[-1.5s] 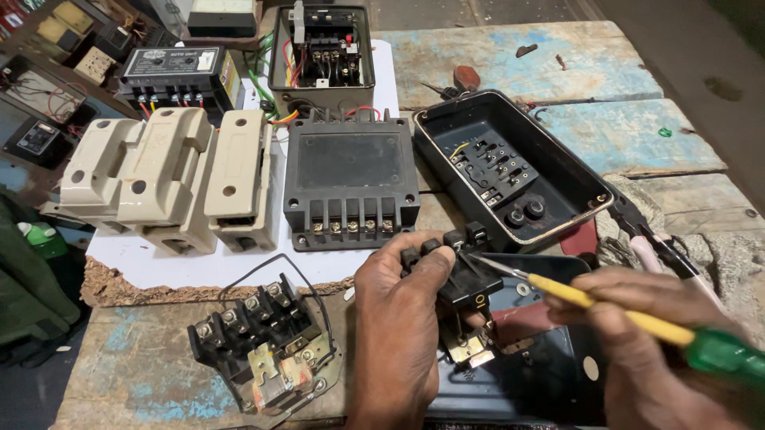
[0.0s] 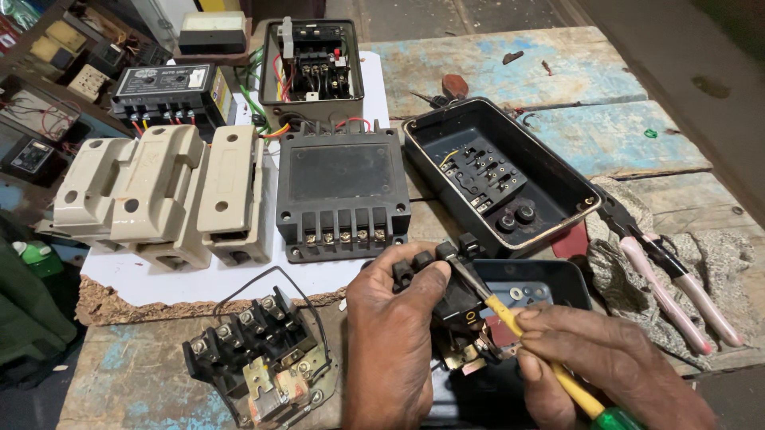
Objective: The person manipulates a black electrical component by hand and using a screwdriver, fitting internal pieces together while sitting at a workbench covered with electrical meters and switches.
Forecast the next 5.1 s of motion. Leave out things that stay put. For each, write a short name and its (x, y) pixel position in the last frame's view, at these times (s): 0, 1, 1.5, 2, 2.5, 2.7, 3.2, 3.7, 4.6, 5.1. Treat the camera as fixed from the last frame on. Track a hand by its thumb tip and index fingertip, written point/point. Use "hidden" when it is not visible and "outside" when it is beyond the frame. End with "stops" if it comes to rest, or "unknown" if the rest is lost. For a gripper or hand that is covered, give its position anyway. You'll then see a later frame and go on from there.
black plastic contact carrier: (449, 290) (452, 291) (456, 289) (458, 291) (460, 292) (459, 294) (474, 304) (484, 323) (493, 311) (481, 313)
screwdriver with green handle and yellow shaft: (556, 370) (602, 351) (625, 328) (617, 337) (612, 345) (642, 338) (657, 224) (528, 276) (533, 269) (577, 277)
left hand: (444, 267)/(444, 251) (441, 269)/(446, 249) (442, 266)/(449, 254) (444, 266)/(447, 251) (448, 268)/(451, 255) (446, 269)/(449, 252) (466, 285)/(474, 265) (474, 306)/(471, 268) (476, 312)/(472, 252) (465, 310)/(457, 249)
right hand: (526, 352)/(532, 333) (564, 327)/(564, 311) (593, 296)/(593, 298) (583, 308)/(586, 314) (574, 312)/(585, 319) (624, 311)/(608, 314) (592, 264)/(579, 240) (514, 311)/(494, 283) (504, 310)/(501, 287) (531, 315)/(528, 296)

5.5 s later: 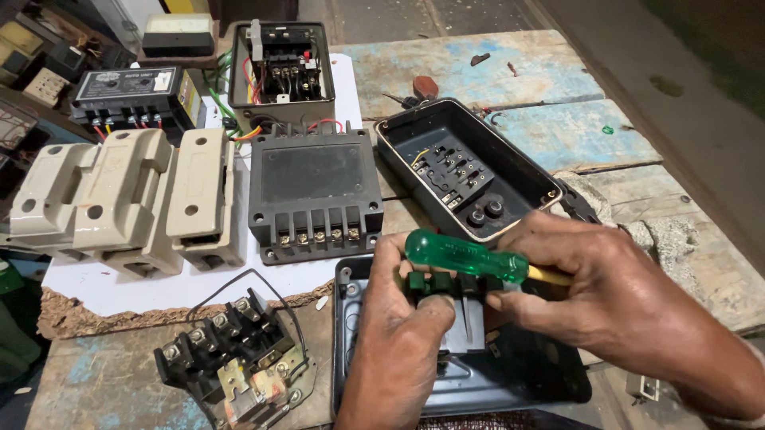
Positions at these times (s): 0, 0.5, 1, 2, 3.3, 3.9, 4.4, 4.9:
black plastic contact carrier: (461, 306) (457, 306) (399, 303) (403, 286) (397, 280) (396, 284) (394, 281) (400, 275)
screwdriver with green handle and yellow shaft: (524, 270) (646, 217) (629, 283) (604, 294) stops
left hand: (448, 304)/(442, 251) (446, 295)/(436, 266) (384, 293)/(371, 270) (397, 290)/(382, 250) (406, 317)/(379, 267) (402, 324)/(377, 262) (404, 316)/(380, 267) (408, 311)/(388, 272)
right hand: (495, 310)/(490, 291) (598, 251)/(596, 236) (639, 301)/(634, 273) (491, 371)/(494, 355) (418, 291)/(431, 257) (417, 290)/(432, 259) (411, 286)/(428, 258) (422, 291)/(441, 260)

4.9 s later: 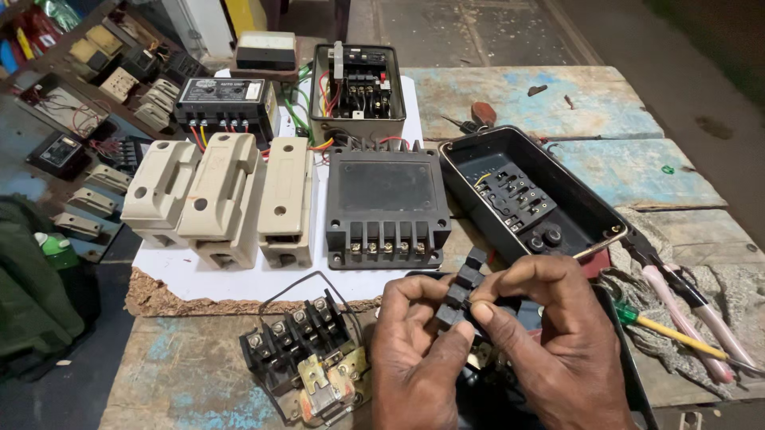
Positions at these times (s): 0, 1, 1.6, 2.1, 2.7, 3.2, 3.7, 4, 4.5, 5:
black plastic contact carrier: (461, 294) (469, 294) (469, 295) (470, 300) (480, 316) (476, 332) stops
left hand: (468, 329)/(449, 290) (472, 327)/(455, 289) (472, 329)/(457, 290) (472, 337)/(456, 284) (472, 331)/(453, 285) (471, 339)/(453, 283) (469, 343)/(453, 283) stops
right hand: (483, 312)/(504, 283) (484, 308)/(515, 286) (481, 312)/(506, 277) (482, 308)/(503, 269) (507, 329)/(487, 274) (500, 329)/(459, 295) (483, 336)/(462, 299) (484, 333)/(459, 298) (483, 337)/(469, 302) (480, 339)/(472, 305)

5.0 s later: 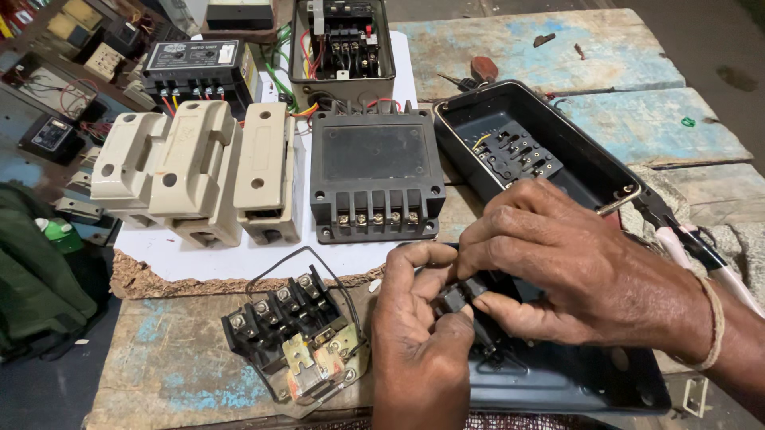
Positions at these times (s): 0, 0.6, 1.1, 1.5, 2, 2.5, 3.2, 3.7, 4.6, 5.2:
black plastic contact carrier: (471, 305) (471, 306) (472, 309) (473, 317) (477, 309) (481, 308) (491, 284) (483, 313) (526, 320) (525, 319)
left hand: (464, 318)/(454, 253) (468, 318)/(457, 252) (469, 321)/(458, 257) (464, 329)/(463, 259) (467, 321)/(464, 264) (466, 322)/(470, 273) (475, 316)/(466, 294) (474, 362)/(461, 321) (544, 373)/(513, 329) (536, 375)/(507, 335)
right hand: (477, 310)/(469, 274) (483, 313)/(468, 277) (494, 320)/(470, 285) (488, 325)/(450, 287) (495, 312)/(462, 273) (497, 306)/(477, 262) (504, 310)/(507, 286) (499, 342)/(504, 318) (557, 346)/(544, 326) (559, 345)/(542, 336)

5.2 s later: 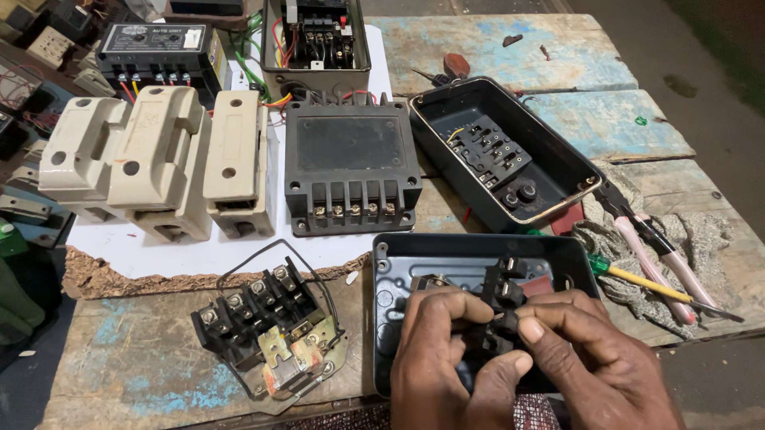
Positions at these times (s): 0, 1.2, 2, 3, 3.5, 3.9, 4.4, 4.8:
black plastic contact carrier: (502, 306) (508, 296) (520, 301) (511, 303) (493, 309) (479, 315) (474, 316) (473, 311)
left hand: (515, 358)/(485, 322) (504, 364)/(492, 324) (527, 365)/(507, 304) (517, 343)/(502, 320) (471, 334)/(474, 333) (461, 345)/(463, 351) (455, 339)/(448, 351) (458, 333)/(448, 352)
right hand: (534, 330)/(517, 322) (523, 332)/(525, 321) (538, 318)/(533, 320) (539, 320)/(526, 323) (513, 346)/(504, 333) (499, 348)/(492, 335) (490, 352)/(489, 338) (491, 344)/(486, 341)

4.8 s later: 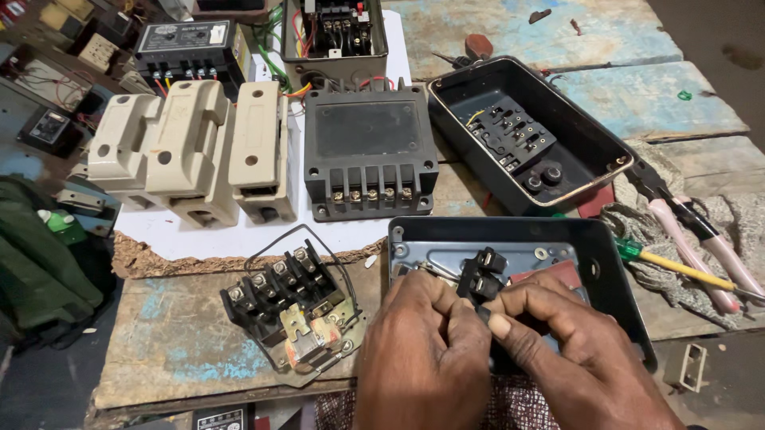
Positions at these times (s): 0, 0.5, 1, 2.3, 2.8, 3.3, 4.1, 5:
black plastic contact carrier: (483, 289) (478, 288) (482, 292) (474, 295) (469, 302) (459, 317) (435, 319) (461, 261)
left hand: (464, 308)/(455, 326) (456, 310)/(458, 310) (460, 319)/(461, 311) (446, 305)/(453, 316) (442, 308)/(447, 317) (419, 305)/(425, 323) (446, 342)/(436, 279) (446, 251)/(444, 224)
right hand: (503, 322)/(499, 320) (498, 312)/(489, 313) (502, 317)/(493, 318) (487, 335)/(488, 316) (476, 335)/(477, 312) (474, 331)/(471, 289) (453, 325)/(448, 278) (464, 244)/(457, 219)

